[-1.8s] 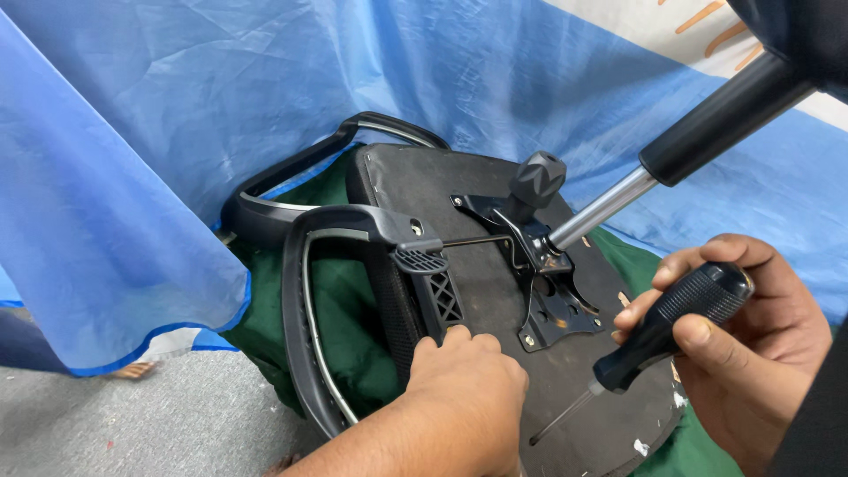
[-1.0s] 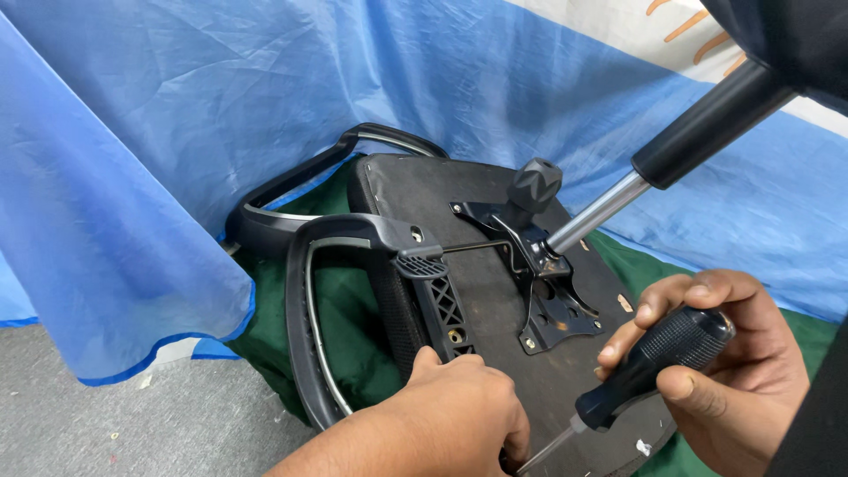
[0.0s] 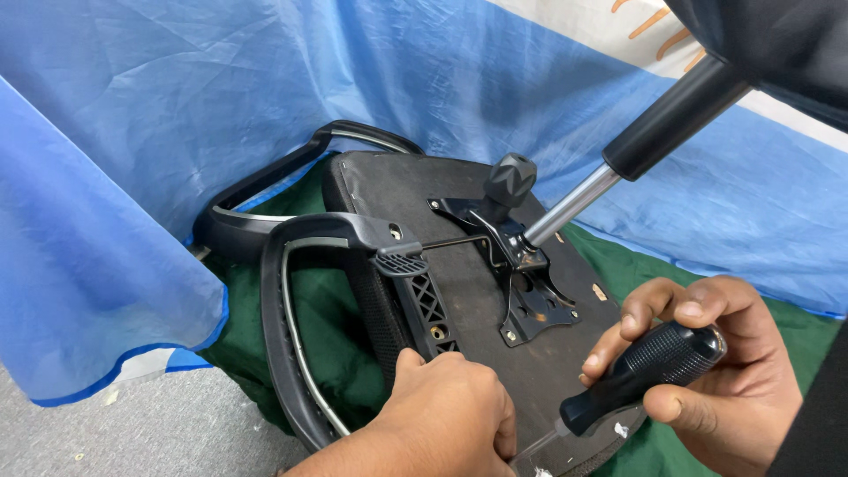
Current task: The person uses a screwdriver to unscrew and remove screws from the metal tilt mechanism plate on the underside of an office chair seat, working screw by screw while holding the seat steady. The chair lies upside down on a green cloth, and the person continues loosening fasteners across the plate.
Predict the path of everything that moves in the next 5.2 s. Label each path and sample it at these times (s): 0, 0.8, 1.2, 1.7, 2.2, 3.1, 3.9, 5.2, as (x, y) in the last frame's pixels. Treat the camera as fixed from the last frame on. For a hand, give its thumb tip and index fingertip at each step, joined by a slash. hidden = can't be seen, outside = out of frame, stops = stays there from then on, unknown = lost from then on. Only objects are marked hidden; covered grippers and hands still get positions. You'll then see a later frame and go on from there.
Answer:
black-handled screwdriver: (625, 379) (636, 399) (629, 387) (622, 381) (600, 382) (597, 403) (595, 406) (622, 420)
left hand: outside/(493, 466) outside/(488, 471) outside/(499, 464) outside/(489, 466) outside/(492, 451) outside/(471, 462) outside/(473, 461) outside/(485, 451)
right hand: (655, 403)/(679, 318) (688, 409)/(695, 343) (689, 383)/(661, 314) (686, 355)/(649, 301) (701, 347)/(646, 300) (705, 382)/(667, 349) (726, 338)/(702, 366) (768, 299)/(766, 407)

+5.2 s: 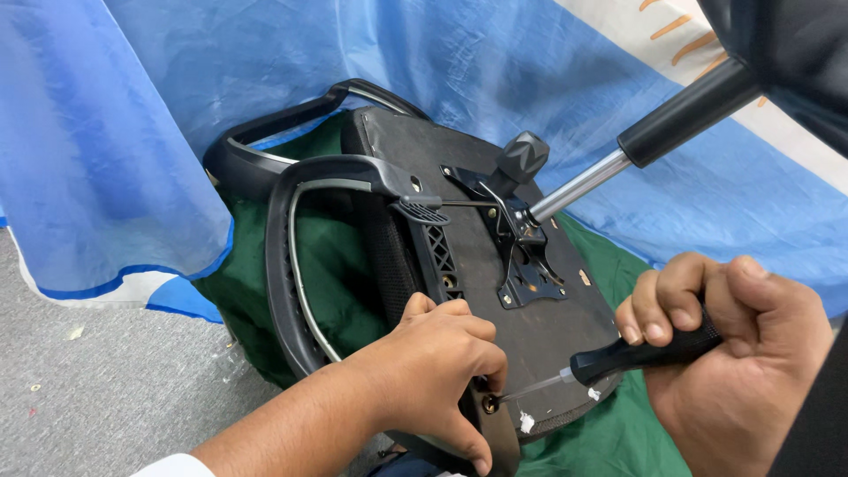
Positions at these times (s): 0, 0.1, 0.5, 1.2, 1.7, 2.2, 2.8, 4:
black-handled screwdriver: (620, 358) (614, 352) (595, 371) (630, 367) (592, 392) (624, 335) (611, 377) (622, 374)
left hand: outside/(480, 398) outside/(478, 399) outside/(476, 405) (492, 418)/(483, 410) (492, 430)/(484, 412) (504, 429)/(482, 403) (494, 424)/(479, 418) (456, 336)/(404, 383)
right hand: (755, 256)/(742, 345) (742, 255)/(733, 338) (750, 304)/(746, 374) (809, 233)/(725, 267) (776, 322)/(748, 407) (791, 243)/(713, 279) (752, 259)/(746, 346) (634, 354)/(611, 369)

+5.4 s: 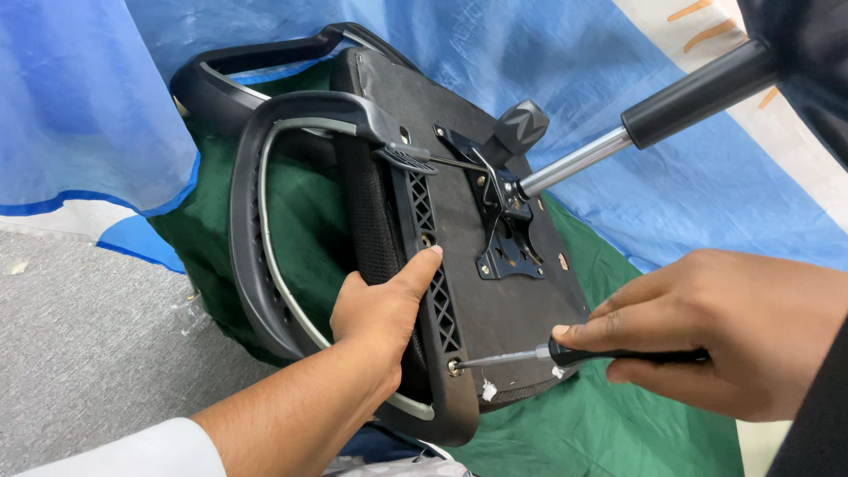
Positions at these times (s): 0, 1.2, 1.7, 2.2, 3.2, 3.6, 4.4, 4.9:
black-handled screwdriver: (586, 350) (594, 347) (569, 352) (599, 340) (599, 333) (599, 362) (545, 386) (600, 371)
left hand: (436, 250)/(400, 276) (431, 242)/(393, 270) (430, 238)/(392, 264) (430, 244)/(393, 269) (432, 255)/(373, 282) (478, 400)/(463, 376) (467, 418)/(446, 394) (462, 409)/(442, 397)
right hand: (618, 381)/(553, 338) (611, 380)/(562, 324) (622, 379)/(562, 343) (613, 357)/(590, 327) (634, 266)/(643, 270) (808, 305)/(706, 355) (721, 349)/(708, 430) (821, 311)/(725, 327)

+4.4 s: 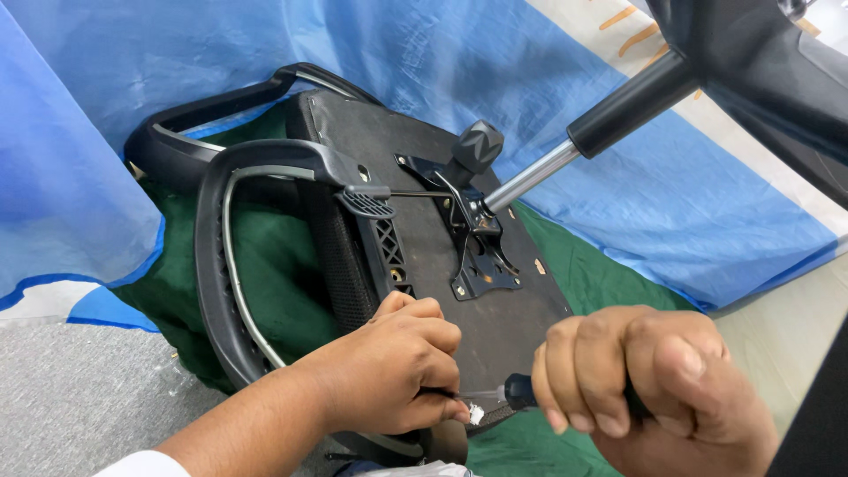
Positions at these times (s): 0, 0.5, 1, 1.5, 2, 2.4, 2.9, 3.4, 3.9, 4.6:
black-handled screwdriver: (527, 391) (579, 369) (532, 397) (561, 387) (582, 405) (585, 396) (598, 388) (570, 373) (557, 364) (555, 376)
left hand: (462, 428)/(441, 406) (456, 420)/(436, 410) (452, 426)/(429, 413) (455, 439)/(445, 425) (453, 440)/(443, 432) (434, 324)/(378, 311) (442, 367)/(398, 397) (443, 354)/(375, 389) (440, 351)/(375, 385) (425, 379)/(404, 355)
right hand: (681, 339)/(681, 415) (768, 291)/(687, 315) (688, 330)/(663, 417) (745, 316)/(731, 396) (625, 361)/(602, 367) (600, 384)/(568, 387) (612, 361)/(610, 416) (580, 398)/(547, 366) (592, 385)/(533, 354) (600, 396)/(544, 371)

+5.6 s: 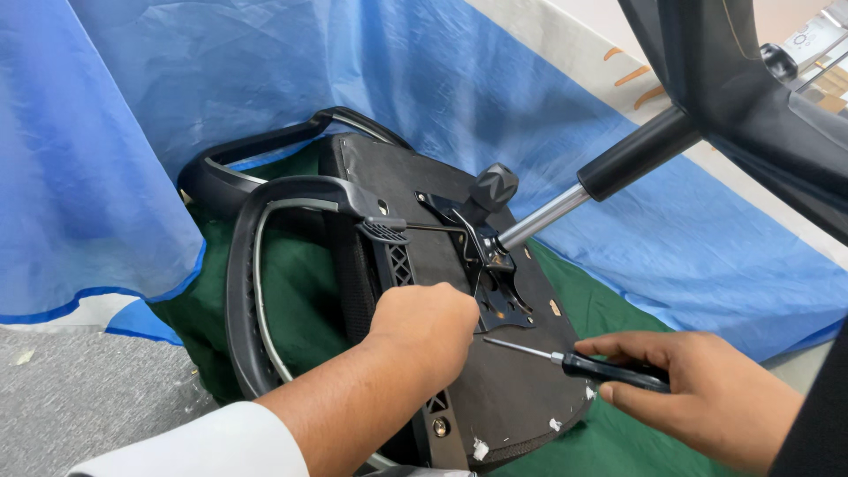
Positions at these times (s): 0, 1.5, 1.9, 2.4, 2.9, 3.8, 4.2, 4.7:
black-handled screwdriver: (591, 367) (551, 293) (548, 280) (544, 271) (529, 286) (537, 272) (603, 225) (557, 275)
left hand: (455, 344)/(448, 344) (472, 327)/(463, 317) (472, 325)/(462, 322) (464, 318)/(456, 314) (456, 320)/(457, 321) (458, 321)/(458, 324) (483, 299)/(460, 296) (452, 314)/(455, 316)
right hand: (626, 397)/(610, 369) (560, 303)/(555, 269) (550, 283)/(554, 267) (548, 277)/(541, 258) (542, 279)/(545, 286) (545, 260)/(551, 245) (650, 197)/(648, 207) (573, 252)/(576, 248)

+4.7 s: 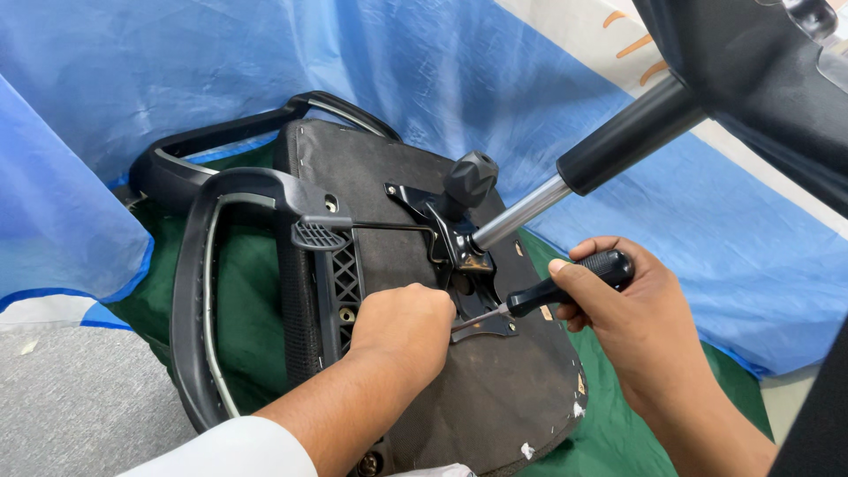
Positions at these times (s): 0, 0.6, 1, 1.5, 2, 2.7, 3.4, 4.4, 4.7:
black-handled screwdriver: (543, 293) (535, 290) (531, 292) (531, 289) (526, 289) (524, 286) (520, 287) (527, 286) (524, 294)
right hand: (560, 266)/(569, 260) (543, 262)/(553, 261) (534, 265)/(544, 267) (546, 249)/(544, 266) (562, 265)/(565, 233) (582, 266)/(564, 232) (582, 261)/(562, 234) (586, 271)/(578, 236) (566, 271)/(563, 246)

